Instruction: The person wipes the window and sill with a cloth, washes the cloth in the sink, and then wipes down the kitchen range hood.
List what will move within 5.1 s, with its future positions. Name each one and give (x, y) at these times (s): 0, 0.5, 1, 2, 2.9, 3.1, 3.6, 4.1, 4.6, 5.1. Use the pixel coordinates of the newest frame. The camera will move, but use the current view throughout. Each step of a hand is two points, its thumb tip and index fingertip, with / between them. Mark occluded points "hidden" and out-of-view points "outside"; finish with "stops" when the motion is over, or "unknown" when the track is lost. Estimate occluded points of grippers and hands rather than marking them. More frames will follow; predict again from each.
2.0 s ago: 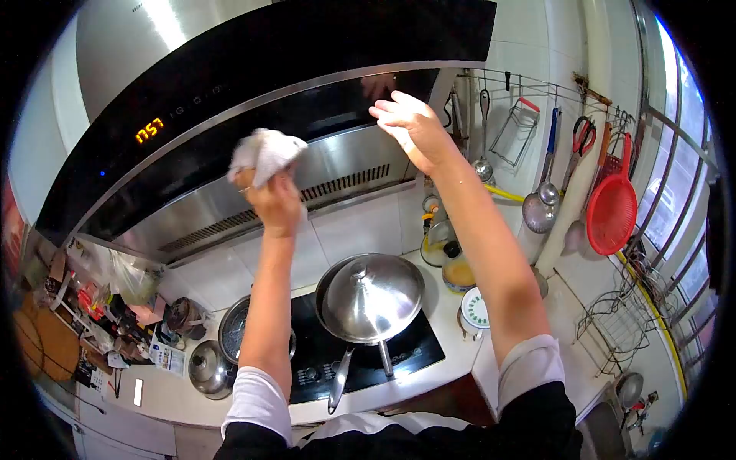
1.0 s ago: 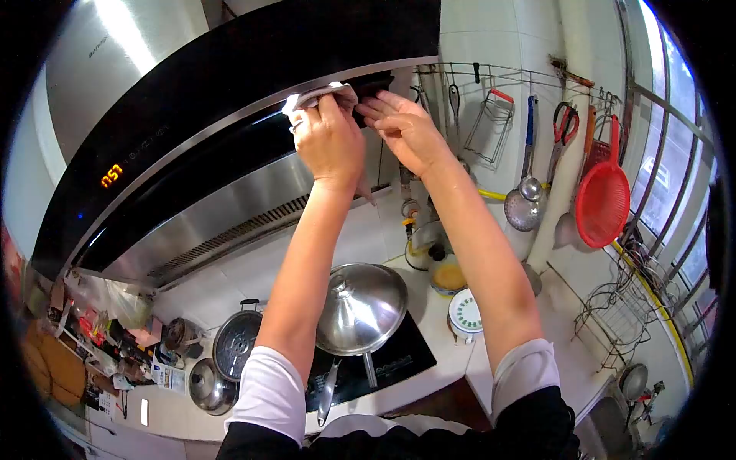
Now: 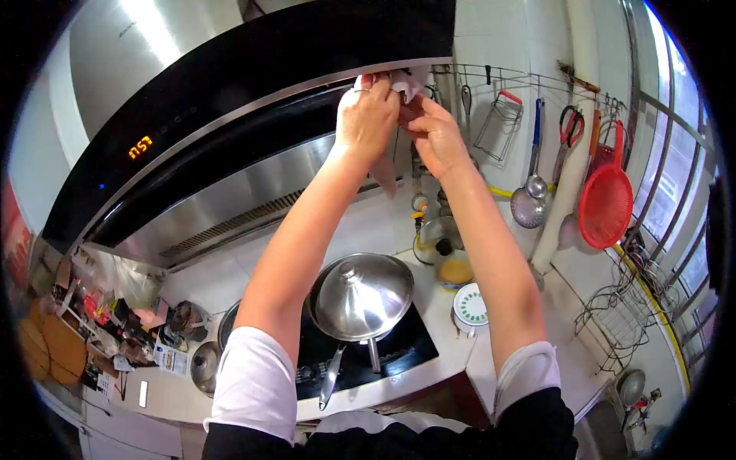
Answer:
pale grey cleaning cloth: (397, 87) (263, 127) (132, 206) (112, 289) (163, 310) (132, 285) (112, 256) (192, 213) (184, 238) (183, 201)
black glass range hood flap: (236, 140) (226, 157) (232, 150) (238, 139) stops
left hand: (384, 107)/(385, 99) (255, 148)/(252, 139) (135, 219)/(133, 218) (97, 283)/(97, 273) (153, 311)/(150, 291) (128, 281)/(119, 279) (122, 247)/(108, 250) (214, 223)/(190, 210) (194, 218)/(176, 235) (201, 208)/(188, 195)
right hand: (410, 123)/(402, 91) (385, 140)/(382, 111) (241, 179)/(241, 148) (232, 181)/(238, 146) (168, 295)/(164, 280) (159, 311)/(151, 295) (243, 349)/(237, 334) (215, 241)/(213, 217) (252, 258)/(251, 236) (277, 279)/(269, 260)

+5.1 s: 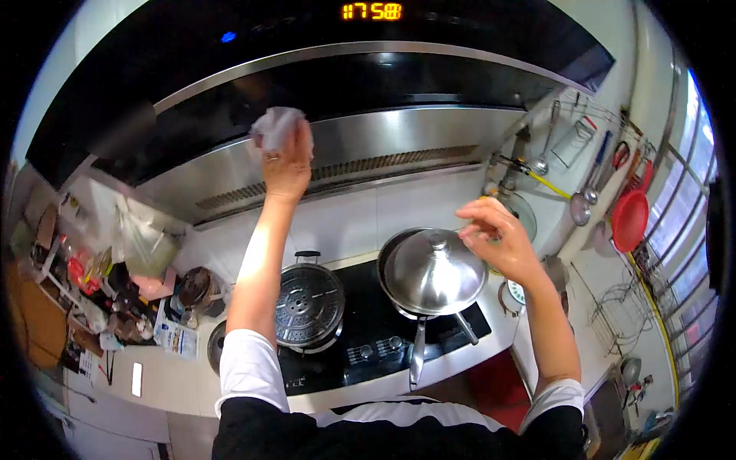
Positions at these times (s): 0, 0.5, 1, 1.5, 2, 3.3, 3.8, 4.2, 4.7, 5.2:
pale grey cleaning cloth: (279, 130) (383, 138) (441, 133) (554, 105) (550, 109) (610, 109) (603, 82) (572, 99) (521, 126) (497, 147)
left hand: (299, 145)/(296, 122) (358, 160)/(385, 144) (416, 148)/(438, 137) (529, 113)/(554, 109) (532, 119)/(550, 111) (603, 121)/(603, 89) (418, 41)/outside (419, 54)/outside (415, 62)/(434, 5) (481, 213)/(501, 177)
right hand: (470, 240)/(461, 219) (520, 244)/(513, 222) (546, 254)/(540, 239) (572, 248)/(568, 236) (565, 230)/(561, 218) (620, 111)/(615, 97) (611, 71)/(601, 83) (590, 86)/(574, 73) (526, 121)/(524, 118) (501, 144)/(504, 141)

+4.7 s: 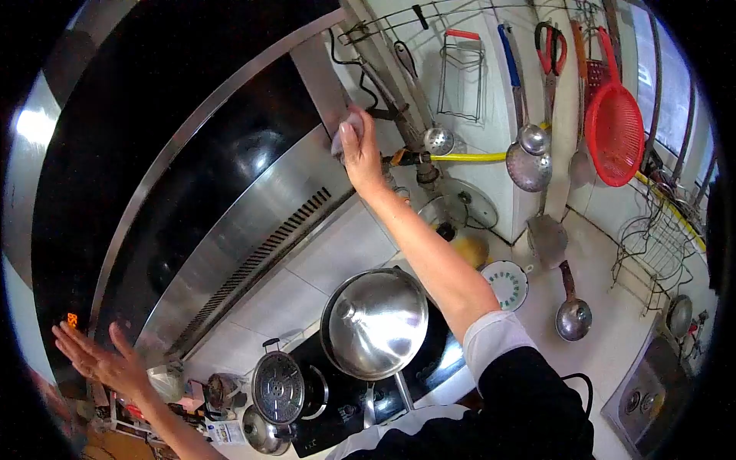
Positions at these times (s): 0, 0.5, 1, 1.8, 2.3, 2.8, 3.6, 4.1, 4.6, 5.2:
pale grey cleaning cloth: (347, 132) (356, 164) (366, 185) (339, 208) (313, 167) (299, 162) (252, 197) (232, 195) (228, 191) (183, 238)
black glass range hood flap: (184, 193) (184, 193) (184, 193) (184, 193) (184, 193) (184, 193) (184, 193) (184, 224) (178, 223) (172, 238)
left hand: (104, 321)/(65, 320) (324, 305)/(311, 261) (336, 373)/(328, 341) (311, 418)/(298, 392) (314, 433)/(301, 408) (320, 442)/(306, 418) outside/(292, 456) (180, 427)/(157, 401) (108, 343)/(112, 333) (107, 340)/(110, 330)
right hand: (344, 124)/(352, 111) (354, 161)/(364, 147) (358, 184)/(375, 172) (325, 212)/(338, 201) (306, 176)/(323, 148) (295, 178)/(303, 154) (249, 214)/(240, 191) (224, 194)/(236, 166) (218, 159)/(207, 151) (159, 195)/(140, 183)

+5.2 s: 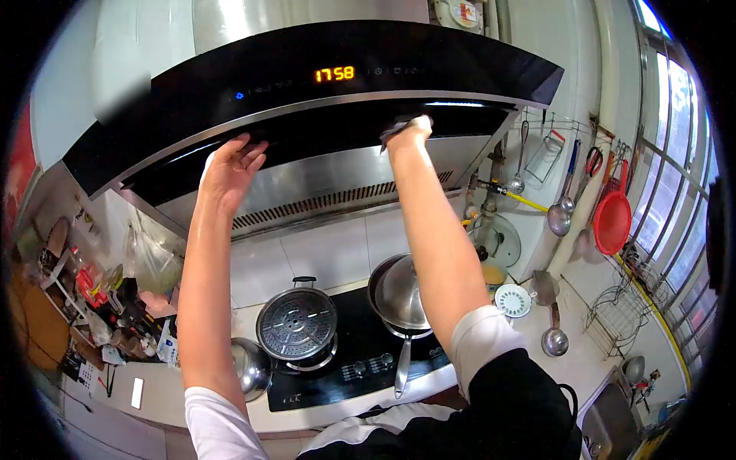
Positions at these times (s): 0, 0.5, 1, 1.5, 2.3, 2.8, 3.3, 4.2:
pale grey cleaning cloth: (403, 129) (302, 160) (212, 256) (121, 237) (141, 208) (180, 166) (193, 159) (162, 200)
black glass range hood flap: (316, 131) (306, 134) (301, 117) stops
left hand: (239, 139)/(245, 136) (229, 159)/(232, 150) (192, 265)/(191, 246) (125, 234)/(115, 231) (143, 205)/(137, 201) (186, 163)/(174, 160) (204, 156)/(187, 153) (167, 207)/(159, 190)
right hand: (424, 96)/(406, 78) (322, 143)/(310, 135) (211, 238)/(199, 233) (168, 236)/(151, 206) (233, 163)/(228, 147) (247, 173)/(242, 150) (300, 177)/(293, 163) (320, 150)/(341, 123)

